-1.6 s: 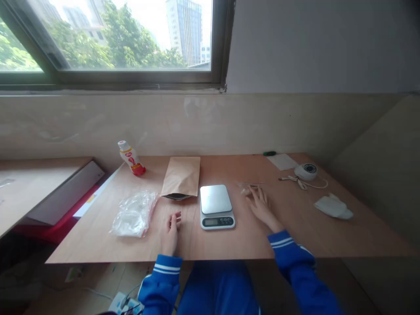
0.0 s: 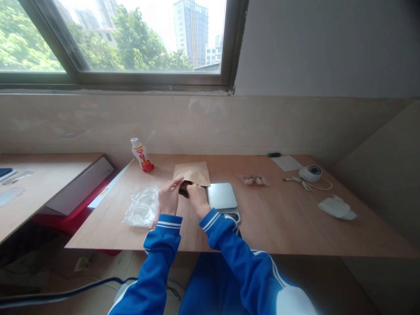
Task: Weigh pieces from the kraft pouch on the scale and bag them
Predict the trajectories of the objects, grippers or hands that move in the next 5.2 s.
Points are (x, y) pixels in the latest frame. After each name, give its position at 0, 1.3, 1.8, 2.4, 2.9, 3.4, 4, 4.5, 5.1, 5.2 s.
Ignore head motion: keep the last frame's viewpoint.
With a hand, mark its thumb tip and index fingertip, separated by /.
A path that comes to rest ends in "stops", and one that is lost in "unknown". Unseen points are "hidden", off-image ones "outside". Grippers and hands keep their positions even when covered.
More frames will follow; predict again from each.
pale chunky dried piece: hidden hidden hidden hidden (200, 191) (226, 197) (226, 200) stops
left hand: (182, 181)/(184, 178) (180, 176)/(178, 173) (182, 177)/(180, 173) (184, 184)/(183, 181) (180, 180)/(178, 177) (181, 187)/(182, 183) (211, 205)/(215, 196) (195, 208)/(199, 202) (189, 213)/(193, 210) (189, 213)/(192, 210)
right hand: (185, 186)/(180, 186) (216, 197)/(214, 190) (212, 196)/(204, 192) (190, 194)/(187, 192) (205, 197)/(202, 193) (227, 202)/(223, 202) (233, 202)/(229, 198) (231, 205)/(229, 199) (246, 200)/(241, 195) (246, 199)/(242, 195)

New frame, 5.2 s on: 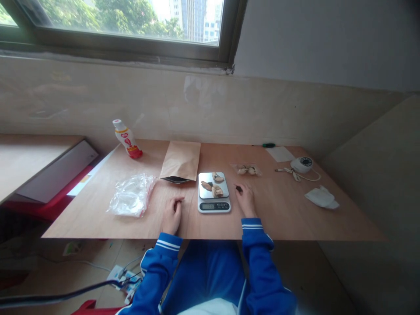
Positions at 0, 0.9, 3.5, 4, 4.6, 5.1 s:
small dark dried piece: (239, 188) (225, 189) stops
left hand: (179, 202)/(183, 199) (179, 202)/(183, 200) (189, 177)/(188, 174) unknown
right hand: (238, 189)/(234, 185) (240, 198)/(237, 192) (240, 201)/(235, 198) stops

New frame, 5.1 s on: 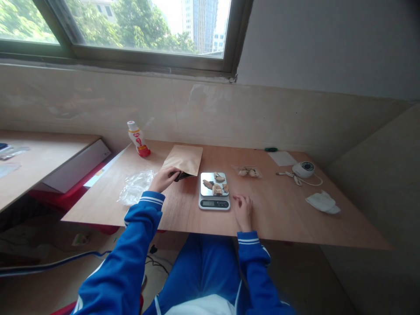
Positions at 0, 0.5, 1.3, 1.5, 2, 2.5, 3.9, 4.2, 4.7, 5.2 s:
broad black dried piece: (180, 176) (193, 186) (206, 189) stops
broad brown dried piece: hidden hidden hidden hidden hidden hidden (176, 185) (176, 186) (204, 176) (208, 175)
left hand: (179, 173)/(181, 173) (193, 182)/(194, 182) (186, 184)/(186, 184) (151, 187)/(151, 184) (147, 191)/(147, 192) (147, 188)/(145, 186) (180, 186)/(178, 187) (176, 191)/(174, 191) (203, 179)/(200, 178) (191, 185)/(192, 182)
right hand: (239, 200)/(233, 198) (239, 200)/(233, 198) (238, 200)/(233, 198) (238, 201)/(233, 198) (239, 201)/(233, 198) (239, 201)/(233, 198) (239, 201)/(233, 198) (238, 201)/(233, 199) (230, 191)/(232, 189) (231, 191)/(232, 191)

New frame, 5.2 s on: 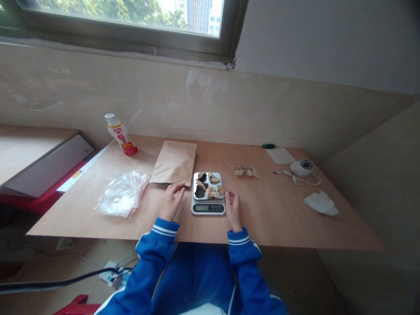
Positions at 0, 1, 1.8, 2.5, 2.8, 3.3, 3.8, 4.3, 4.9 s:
small clear zip bag: hidden (126, 188) (149, 188) (160, 201) (163, 207) (157, 201) (161, 201) stops
long brown dried slice: (203, 186) (203, 186) (203, 186) (203, 186) (203, 186) (203, 186) (203, 183) (209, 180) (243, 193)
small dark dried piece: (221, 190) (223, 192) (228, 200) (232, 207) stops
left hand: (183, 189)/(184, 184) (133, 195)/(131, 194) (150, 208)/(148, 202) (159, 216)/(159, 203) (145, 209)/(146, 204) (145, 209)/(144, 205) (150, 209)/(151, 205) stops
right hand: (227, 193)/(227, 192) (222, 192)/(225, 192) (229, 202)/(232, 202) (167, 209)/(165, 205) (180, 208)/(183, 203) (208, 191)/(205, 189) (200, 182)/(203, 186) (209, 179)/(210, 180) (244, 193)/(245, 195)

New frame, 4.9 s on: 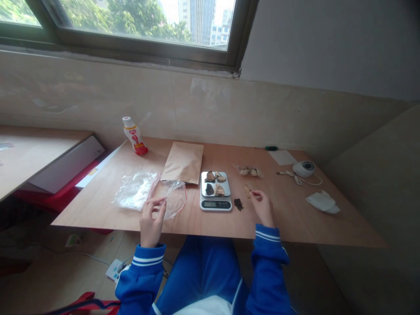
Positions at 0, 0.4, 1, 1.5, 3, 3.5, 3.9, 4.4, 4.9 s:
curved tan dried piece: (220, 178) (220, 178) (220, 178) (220, 178) (248, 193) stops
long brown dried slice: (248, 191) (247, 193) (246, 197) (244, 197) (224, 185) stops
small dark dried piece: (238, 204) (238, 204) (238, 204) (238, 204) (238, 204) (238, 203) (225, 175) (221, 178) (221, 178)
left hand: (165, 203)/(165, 200) (164, 203)/(165, 200) (174, 189)/(172, 192) (171, 182)/(174, 171) (172, 182)/(176, 175) stops
right hand: (250, 190)/(251, 193) (249, 194)/(250, 198) (246, 195)/(248, 200) (243, 194)/(246, 199) (245, 194)/(248, 191) (238, 204)/(236, 202) (227, 175)/(226, 173) (228, 183)/(225, 182) (247, 194)/(243, 191)

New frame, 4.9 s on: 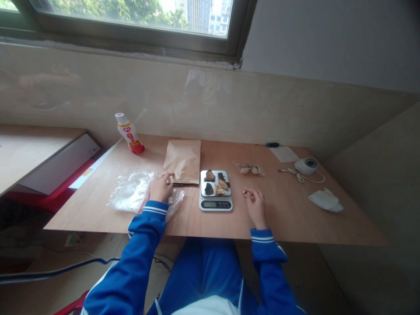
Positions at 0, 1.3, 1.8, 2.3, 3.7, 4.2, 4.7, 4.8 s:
small clear zip bag: (175, 203) (176, 214) (183, 200) (188, 194) hidden (192, 204) (189, 199) (188, 198)
left hand: (170, 183)/(174, 175) (178, 213)/(180, 208) (176, 196)/(175, 193) (180, 188)/(178, 190) unknown
right hand: (249, 193)/(244, 190) (207, 217)/(204, 212) (213, 199)/(212, 194) (217, 194)/(217, 185) (204, 186)/(207, 172) (201, 185)/(206, 170) (208, 183)/(207, 178) (208, 181)/(208, 179)

